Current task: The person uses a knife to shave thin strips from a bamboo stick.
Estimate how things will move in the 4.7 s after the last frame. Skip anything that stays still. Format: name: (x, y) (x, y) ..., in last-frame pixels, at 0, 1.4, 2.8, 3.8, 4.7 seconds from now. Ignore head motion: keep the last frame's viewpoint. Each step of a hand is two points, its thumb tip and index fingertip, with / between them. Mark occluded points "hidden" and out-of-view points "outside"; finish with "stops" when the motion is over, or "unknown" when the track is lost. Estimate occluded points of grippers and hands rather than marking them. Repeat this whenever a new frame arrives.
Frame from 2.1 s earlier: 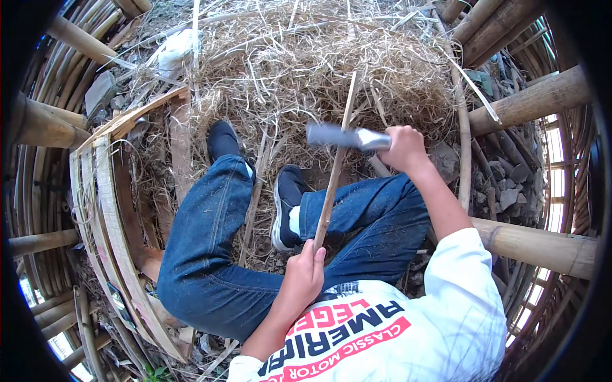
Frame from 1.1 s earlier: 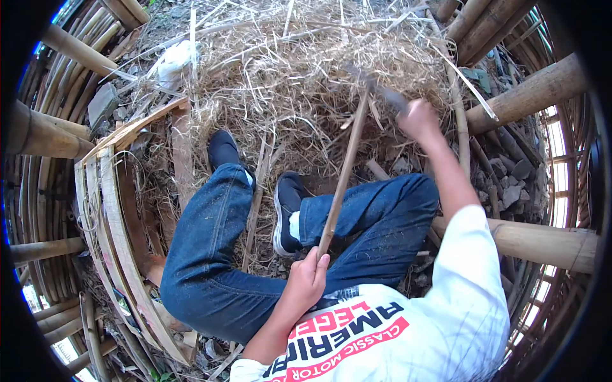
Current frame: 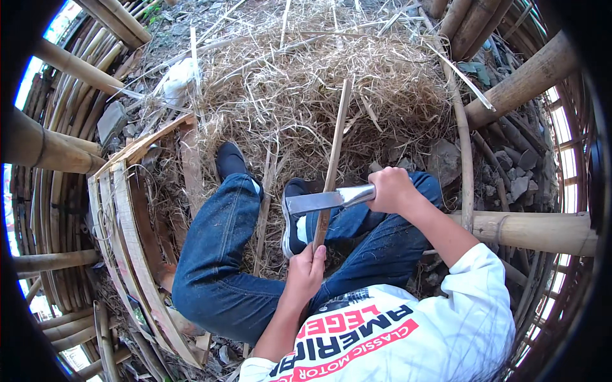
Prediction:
split bamboo stick: (329, 187) (329, 197) (339, 204) (312, 183) (310, 181)
metal-handled knife: (340, 198) (359, 150) (375, 119) (411, 101) (326, 199)
left hand: (321, 242)/(321, 256) (323, 246)/(322, 255) (328, 249)/(328, 263) (310, 242)/(314, 257) (307, 239)/(301, 243)
right hand: (369, 196)/(376, 188) (377, 158)/(385, 153) (389, 139)/(394, 141) (411, 129)/(417, 134) (342, 211)/(363, 204)

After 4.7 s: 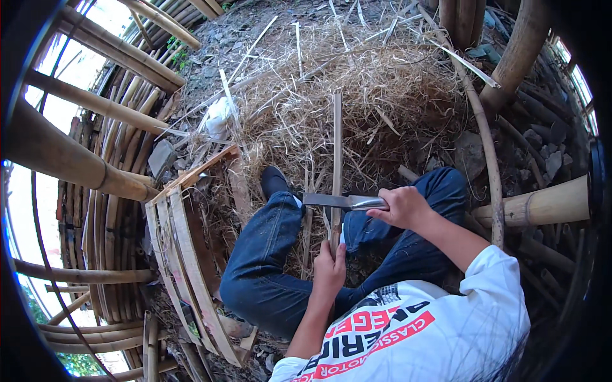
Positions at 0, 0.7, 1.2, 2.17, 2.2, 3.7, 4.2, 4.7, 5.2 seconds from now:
split bamboo stick: (338, 189) (337, 192) (348, 197) (356, 205) (357, 207) (353, 203) (356, 210) (359, 214) (347, 209)
metal-handled knife: (352, 202) (355, 199) (365, 177) (375, 138) (380, 131) (376, 174) (381, 153) (381, 134) (381, 157)
left hand: (339, 240)/(335, 245) (340, 243)/(337, 248) (346, 242)/(342, 247) (351, 248)/(347, 256) (352, 248)/(348, 256) (350, 248)/(359, 261) (352, 250)/(362, 263) (355, 252)/(364, 265) (344, 241)/(355, 253)
right hand: (366, 211)/(388, 204) (373, 205)/(394, 187) (379, 184)/(400, 169) (387, 164)/(406, 154) (389, 154)/(410, 147) (396, 177)/(400, 175) (402, 161)/(406, 159) (399, 146)/(403, 145) (400, 167)/(406, 165)

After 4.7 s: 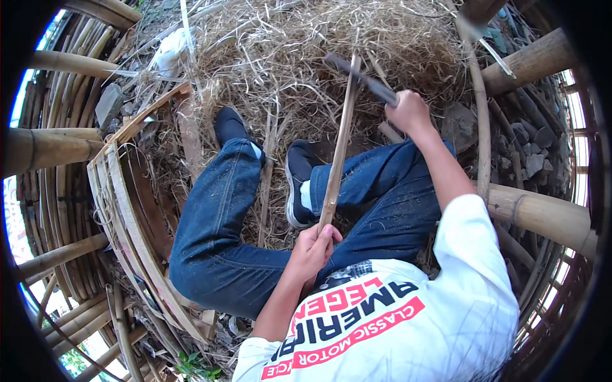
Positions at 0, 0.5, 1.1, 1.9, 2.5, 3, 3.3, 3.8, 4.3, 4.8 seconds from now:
split bamboo stick: (336, 176) (321, 169) (299, 178) (306, 200) (382, 198) (380, 153) (369, 144) stops
metal-handled knife: (370, 84) (366, 110) (361, 158) (398, 177) (501, 209) (426, 124) (413, 120) (401, 120) stops
left hand: (328, 222)/(337, 238) (315, 207)/(326, 222) (287, 221)/(300, 245) (292, 243)/(298, 260) (350, 246)/(351, 266) (355, 191)/(364, 215) (350, 187)/(353, 206) (352, 188)/(348, 199) (355, 187)/(349, 198) (357, 189)/(350, 196)
right hand: (389, 103)/(393, 102) (387, 125)/(393, 124) (358, 172)/(354, 177) (378, 216)/(385, 200) (453, 256)/(457, 228) (435, 148)/(443, 150) (422, 133)/(435, 141) (410, 134)/(418, 134) (416, 141)/(423, 142) (422, 148)/(427, 147)

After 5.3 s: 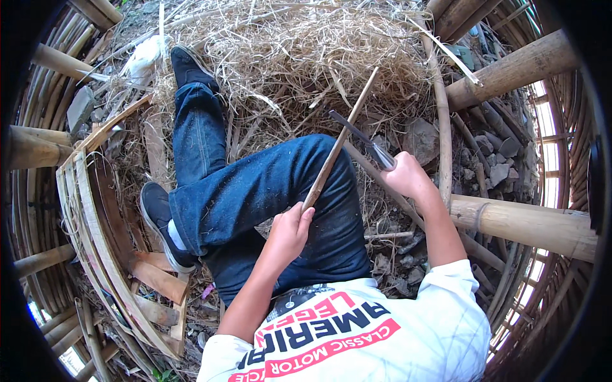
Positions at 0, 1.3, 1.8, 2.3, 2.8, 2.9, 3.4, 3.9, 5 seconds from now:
split bamboo stick: (326, 168) (322, 165) (314, 187) (327, 177) (327, 180) (330, 188) (335, 193) (332, 187) (329, 191)
metal-handled knife: (370, 145) (354, 137) (348, 138) (356, 136) (358, 120) (369, 108) (370, 89) (383, 146) (345, 149)
left hand: (310, 205)/(305, 216) (311, 203)/(302, 205) (307, 202)/(309, 222) (321, 215)/(313, 216) (320, 222)/(313, 223) (321, 227)/(314, 227) (318, 242)/(312, 242) (317, 233)/(312, 237) (319, 232)/(313, 236)
right hand: (385, 170)/(391, 170) (375, 155)/(380, 155) (372, 159)/(376, 158) (376, 151)/(382, 150) (377, 135)/(384, 132) (384, 128)/(390, 124) (383, 111)/(387, 110) (373, 162)/(376, 168) (363, 164)/(366, 160)

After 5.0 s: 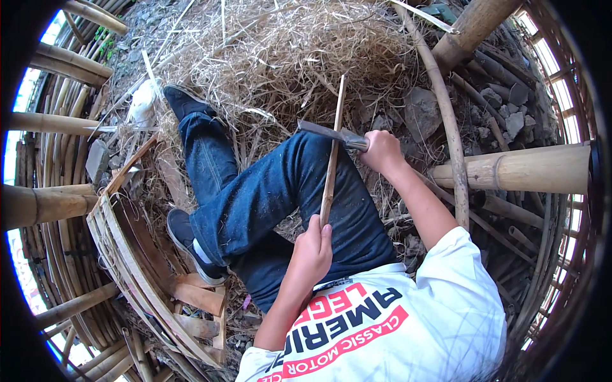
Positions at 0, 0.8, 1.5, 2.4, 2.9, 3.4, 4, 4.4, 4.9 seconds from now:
split bamboo stick: (330, 181) (328, 183) (322, 180) (314, 175) (310, 173) (352, 189) (300, 181) (310, 177) (314, 177)
metal-handled knife: (343, 138) (346, 90) (368, 121) (334, 128) (326, 114) (349, 64) (367, 115) (325, 120) (326, 108)
left hand: (327, 223)/(324, 228) (326, 228)/(323, 233) (318, 217)/(323, 228) (317, 211)/(314, 218) (313, 209)/(312, 217) (334, 231)/(332, 235) (298, 208)/(308, 223) (311, 212)/(314, 219) (318, 216)/(314, 220)
right hand: (364, 148)/(367, 143) (362, 104)/(367, 103) (374, 141)/(382, 143) (360, 134)/(365, 130) (348, 121)/(352, 116) (359, 83)/(367, 83) (364, 135)/(371, 140) (350, 128)/(358, 126) (360, 113)/(368, 108)

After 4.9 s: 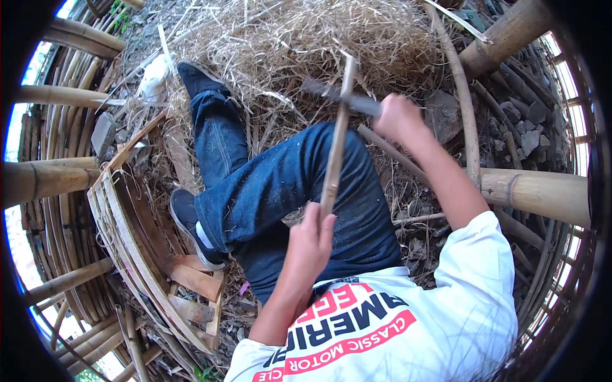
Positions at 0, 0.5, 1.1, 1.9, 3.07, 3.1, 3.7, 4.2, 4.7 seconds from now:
metal-handled knife: (350, 99) (357, 123) (371, 84) (363, 75) (355, 128) (356, 127) (367, 97) (363, 113) (360, 75)
right hand: (386, 109)/(394, 106) (381, 132)/(389, 132) (390, 106)/(398, 104) (382, 93)/(389, 88) (379, 140)/(388, 137) (383, 137)/(391, 134) (395, 115)/(396, 113) (386, 114)/(392, 114) (379, 88)/(383, 84)

